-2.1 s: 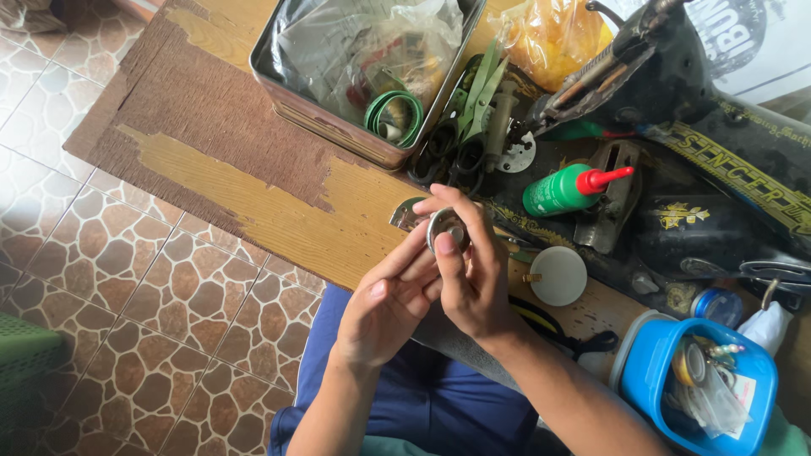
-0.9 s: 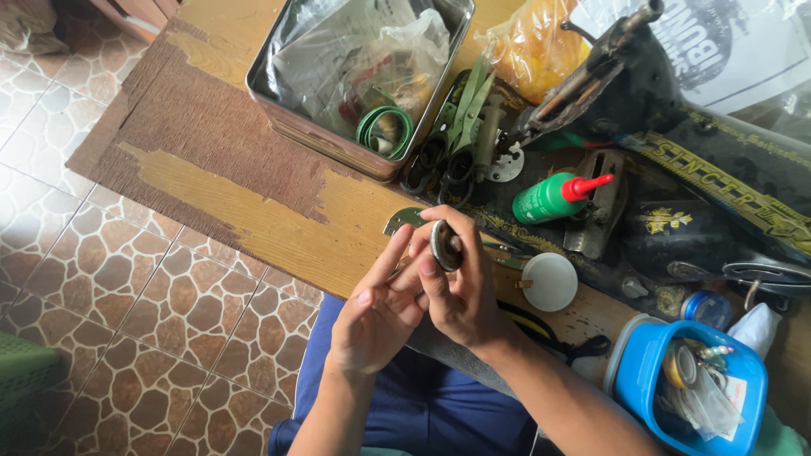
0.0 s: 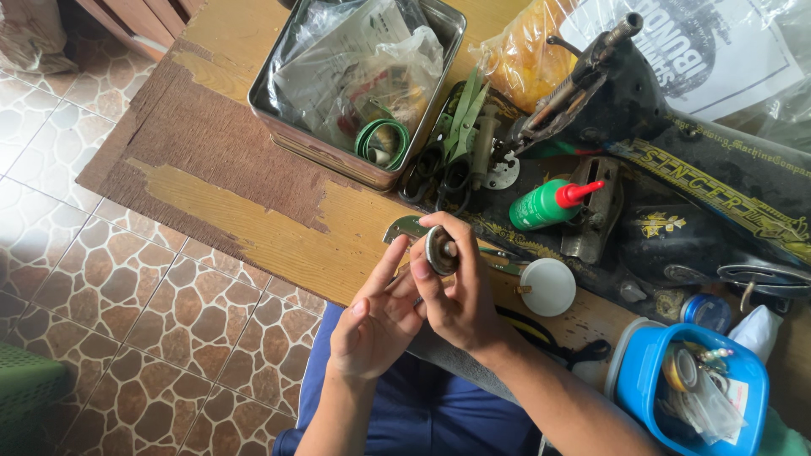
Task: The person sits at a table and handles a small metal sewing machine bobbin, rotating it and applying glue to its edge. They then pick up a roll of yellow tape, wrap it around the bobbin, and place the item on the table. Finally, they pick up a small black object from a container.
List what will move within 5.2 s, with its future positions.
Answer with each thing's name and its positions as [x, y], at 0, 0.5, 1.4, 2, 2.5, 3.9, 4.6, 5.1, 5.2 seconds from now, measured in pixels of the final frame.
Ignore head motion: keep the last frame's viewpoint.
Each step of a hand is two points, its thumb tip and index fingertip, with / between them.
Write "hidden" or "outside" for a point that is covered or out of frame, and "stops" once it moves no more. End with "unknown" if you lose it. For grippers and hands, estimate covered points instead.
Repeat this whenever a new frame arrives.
round metal bobbin: [441, 250] [437, 251] [433, 259] stops
left hand: [360, 302]/[403, 239] [359, 307]/[405, 241] [357, 303]/[422, 246] stops
right hand: [417, 263]/[426, 220] [409, 261]/[426, 220] [404, 270]/[423, 227] stops

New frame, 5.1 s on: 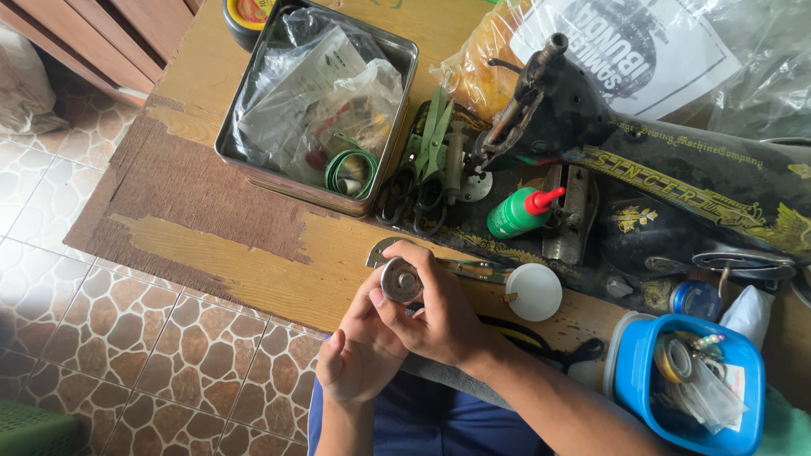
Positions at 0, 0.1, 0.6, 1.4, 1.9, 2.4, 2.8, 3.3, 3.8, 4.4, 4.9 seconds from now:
round metal bobbin: [402, 280] [402, 281] [399, 278] [427, 266] [429, 263] [416, 262] [414, 267] [411, 270] [407, 273] [406, 288] [414, 293]
left hand: [334, 336]/[392, 268] [334, 336]/[394, 268] [336, 335]/[390, 266] [336, 337]/[385, 265] [335, 338]/[379, 270] [334, 338]/[380, 260] [331, 337]/[373, 263] [327, 340]/[369, 267] [323, 343]/[363, 274] [321, 341]/[374, 274] [324, 345]/[375, 274]
right hand: [376, 296]/[389, 252] [375, 297]/[389, 253] [377, 295]/[387, 250] [420, 270]/[406, 249] [421, 271]/[407, 247] [403, 269]/[400, 238] [390, 276]/[400, 239] [384, 285]/[398, 240] [383, 291]/[397, 238] [387, 308]/[396, 251] [383, 295]/[395, 265]

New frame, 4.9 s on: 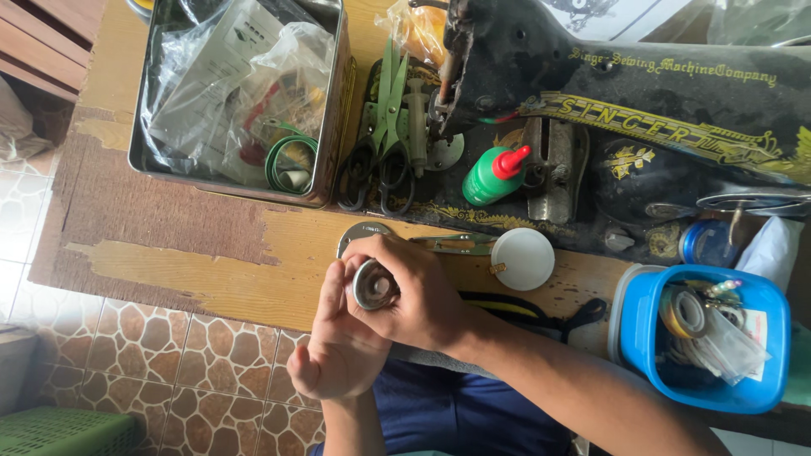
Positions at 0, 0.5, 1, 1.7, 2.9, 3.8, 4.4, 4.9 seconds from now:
round metal bobbin: [375, 285] [391, 281] [384, 286] [379, 295] [424, 234] [404, 228] [415, 211] [420, 205]
left hand: [295, 351]/[342, 264] [295, 349]/[343, 264] [307, 327]/[338, 267] [320, 329]/[337, 271] [438, 224]/[422, 185] [416, 202]/[403, 210] [436, 211]/[425, 189] [425, 204]/[445, 159]
right hand: [342, 293]/[347, 259] [368, 282]/[354, 255] [352, 285]/[348, 264] [375, 264]/[397, 290] [453, 217]/[439, 224] [438, 219]/[423, 258] [446, 215]/[408, 246] [426, 221]/[396, 223]

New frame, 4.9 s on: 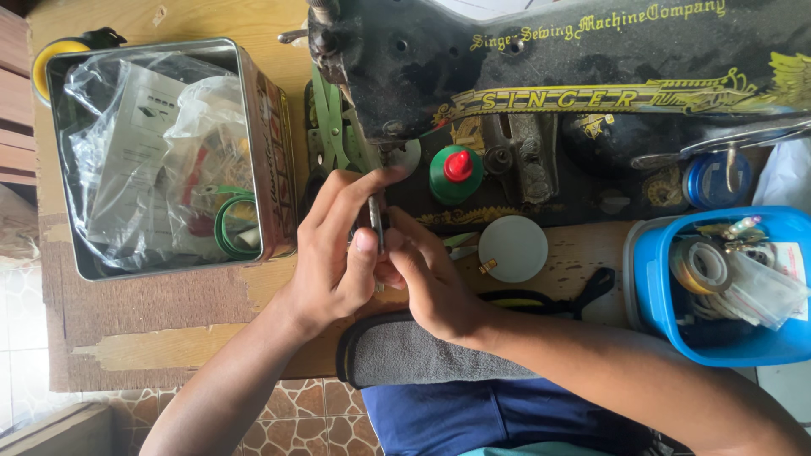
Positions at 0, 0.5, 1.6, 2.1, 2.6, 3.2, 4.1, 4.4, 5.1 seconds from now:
round metal bobbin: [376, 223] [372, 214] [385, 238] [386, 241] stops
left hand: [371, 229]/[388, 169] [380, 223]/[391, 156] [356, 214]/[391, 227] [361, 222]/[394, 224] [359, 221]/[390, 226] [360, 221]/[391, 224] stops
right hand: [389, 236]/[364, 243] [373, 239]/[365, 224] [373, 264]/[366, 266] [375, 267]/[372, 279] [372, 270]/[366, 276] [372, 267]/[361, 270] [372, 271]/[363, 279] stops

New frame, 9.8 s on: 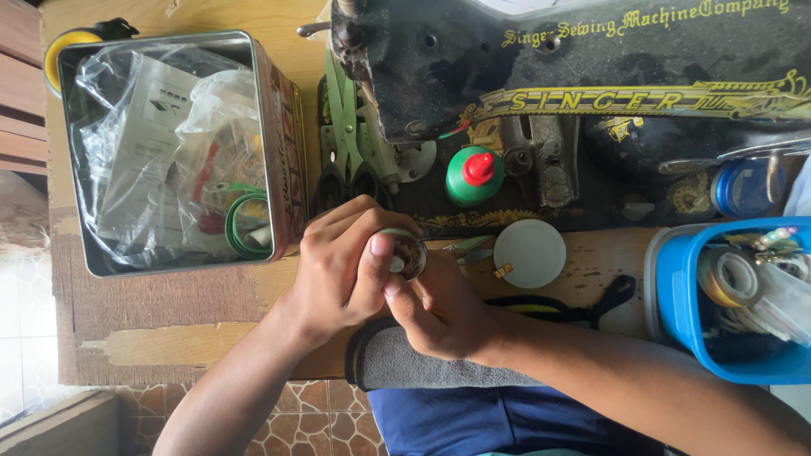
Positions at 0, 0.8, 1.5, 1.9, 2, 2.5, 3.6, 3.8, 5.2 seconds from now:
left hand: [386, 232]/[407, 230] [389, 235]/[405, 230] [387, 231]/[408, 230] [386, 231]/[407, 231] [387, 231]/[406, 231] [387, 236]/[406, 232] [383, 230]/[402, 233] [382, 233]/[401, 235] [383, 235]/[396, 245]

